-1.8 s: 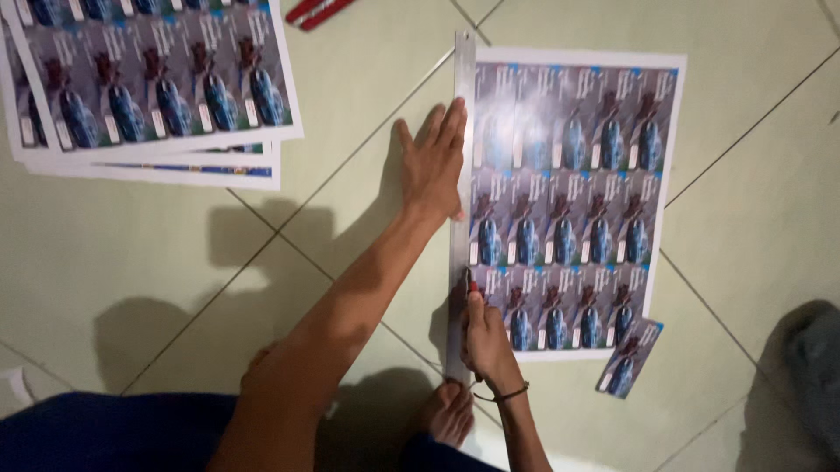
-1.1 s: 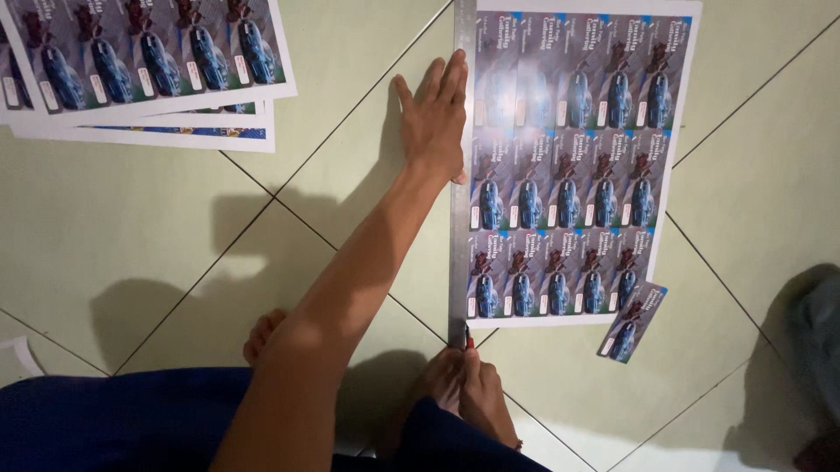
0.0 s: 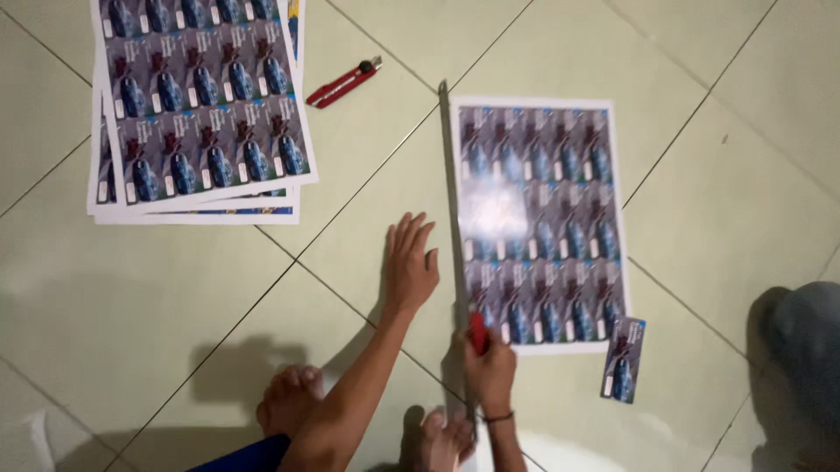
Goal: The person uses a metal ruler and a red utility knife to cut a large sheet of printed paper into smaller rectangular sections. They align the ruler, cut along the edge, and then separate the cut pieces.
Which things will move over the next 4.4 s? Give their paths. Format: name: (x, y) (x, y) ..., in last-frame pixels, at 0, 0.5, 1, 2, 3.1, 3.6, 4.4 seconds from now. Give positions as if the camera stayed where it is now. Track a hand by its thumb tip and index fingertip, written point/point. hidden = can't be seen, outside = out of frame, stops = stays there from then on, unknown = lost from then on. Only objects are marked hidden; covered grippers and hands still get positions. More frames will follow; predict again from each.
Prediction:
printed sheet of car coupons: (538, 226) (545, 221) (487, 213) (396, 236) (358, 256) (342, 254) (340, 251)
long metal ruler: (458, 256) (518, 233) (542, 232) (484, 261) (482, 244) (468, 241) (460, 240)
red utility knife: (478, 333) (533, 320) (533, 333) (497, 340) (495, 325) (480, 315) (467, 346)
left hand: (435, 248)/(434, 225) (490, 260)/(502, 230) (492, 264)/(475, 224) (448, 261)/(438, 214) (450, 257)/(436, 218) (447, 241)/(438, 203) (460, 215)/(454, 173)
right hand: (463, 338)/(477, 332) (509, 312)/(525, 320) (516, 322)/(532, 323) (477, 333)/(494, 328) (477, 322)/(495, 312) (463, 313)/(479, 299) (447, 342)/(475, 327)

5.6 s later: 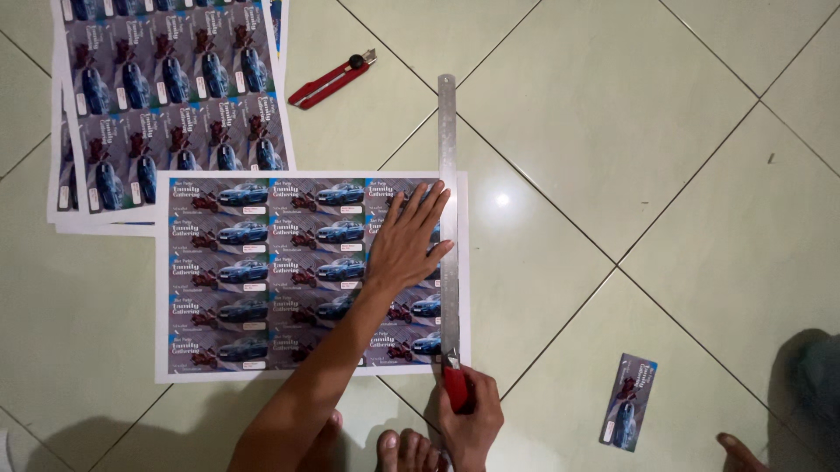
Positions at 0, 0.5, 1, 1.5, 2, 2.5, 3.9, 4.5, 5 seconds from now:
red utility knife: (455, 385) (455, 410) stops
right hand: (446, 385)/(460, 368) (441, 398)/(456, 385) (444, 405)/(457, 384) stops

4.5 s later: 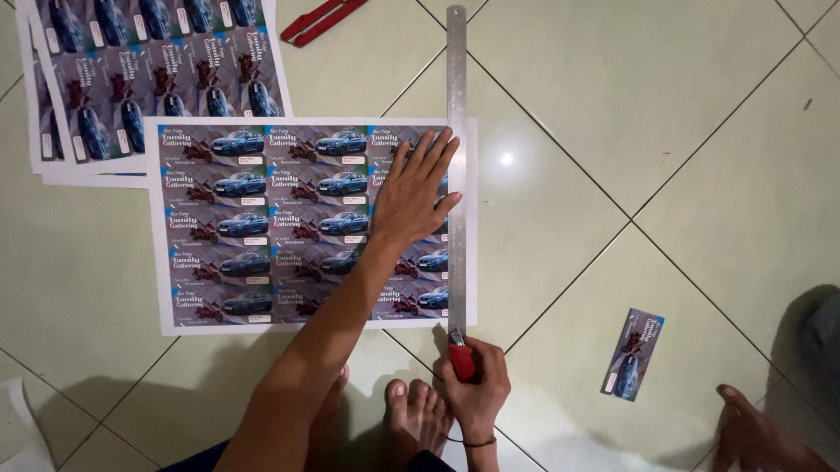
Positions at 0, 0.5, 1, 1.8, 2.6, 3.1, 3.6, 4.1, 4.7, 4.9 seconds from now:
red utility knife: (461, 361) (462, 361) (482, 308) (481, 177) (473, 161) (470, 230) (471, 229) (471, 262) (469, 342) (469, 342)
left hand: (461, 193)/(456, 139) (460, 193)/(455, 140) (464, 195)/(458, 139) (452, 232)/(460, 139) (446, 222)/(459, 140) (455, 228)/(459, 180) (437, 258)/(458, 186) (445, 285)/(457, 185) (457, 292)/(456, 183) (458, 293)/(456, 184)
right hand: (452, 360)/(465, 340) (450, 360)/(466, 340) (459, 310)/(483, 308) (488, 163)/(467, 211) (471, 152)/(455, 199) (474, 223)/(462, 272) (476, 226)/(463, 269) (476, 258)/(466, 299) (474, 340)/(474, 384) (474, 340)/(474, 385)

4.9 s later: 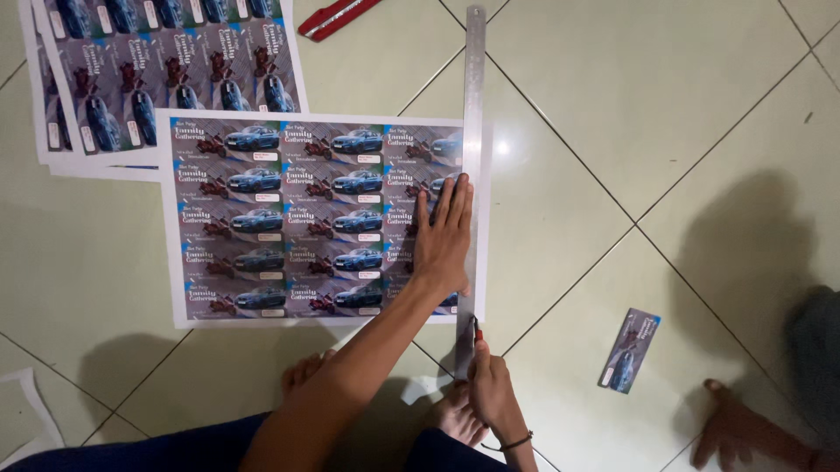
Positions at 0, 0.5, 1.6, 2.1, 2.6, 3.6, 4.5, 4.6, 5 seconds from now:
printed sheet of car coupons: (332, 220) (332, 220) (408, 215) (427, 212) stops
long metal ruler: (471, 206) (472, 215) (482, 203) (469, 222) stops
red utility knife: (478, 341) (484, 338) (497, 336) (472, 339) (482, 342) stops
left hand: (466, 292)/(470, 187) (466, 303)/(469, 198) (454, 190)/(433, 133) (465, 178)/(463, 137) (467, 185)/(467, 135) (467, 166)/(464, 116) stops
right hand: (483, 339)/(481, 382) (454, 345)/(482, 365) (474, 331)/(482, 338) (454, 339)/(475, 325) (461, 344)/(477, 332) (457, 345)/(477, 344) stops

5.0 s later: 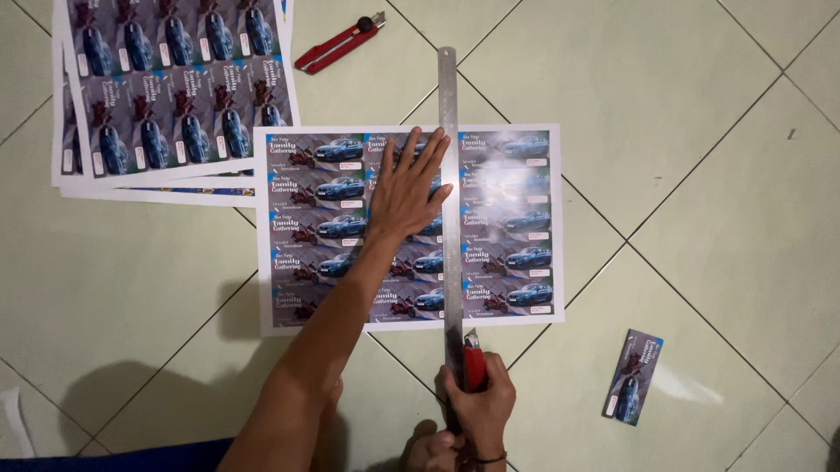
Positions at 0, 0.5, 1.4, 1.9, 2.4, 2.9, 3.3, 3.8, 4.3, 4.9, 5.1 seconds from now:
red utility knife: (474, 367) (482, 380) (476, 377) (476, 376) (476, 377) (475, 378) (475, 377) (476, 375) (476, 377) (484, 358) (485, 337)
right hand: (446, 369)/(465, 363) (445, 384)/(473, 375) (445, 384)/(472, 378) (445, 384)/(470, 374) (445, 385)/(471, 375) (446, 386)/(473, 379) (446, 385)/(471, 376) (446, 385)/(472, 376) (445, 386)/(471, 372) (462, 362)/(477, 365) (463, 343)/(478, 345)

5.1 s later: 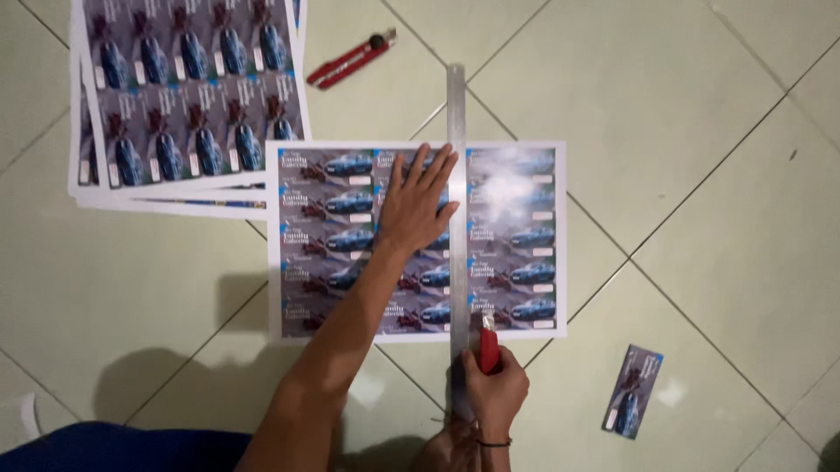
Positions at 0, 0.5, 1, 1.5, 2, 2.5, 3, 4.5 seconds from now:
red utility knife: (488, 349) (496, 301) (478, 174) (473, 173) (472, 231) (472, 230) (469, 299) (468, 357)
left hand: (460, 202)/(456, 153) (465, 252)/(457, 163) (461, 260)/(461, 167) (459, 246)/(460, 163) (446, 235)/(459, 168) (444, 276)/(461, 213) (473, 295)/(459, 238) (456, 323)/(456, 243)
right hand: (467, 355)/(482, 356) (483, 301)/(484, 298) (477, 165)/(459, 205) (472, 163)/(457, 200) (472, 223)/(458, 264) (475, 219)/(460, 258) (469, 295)/(458, 335) (470, 354)/(472, 391)

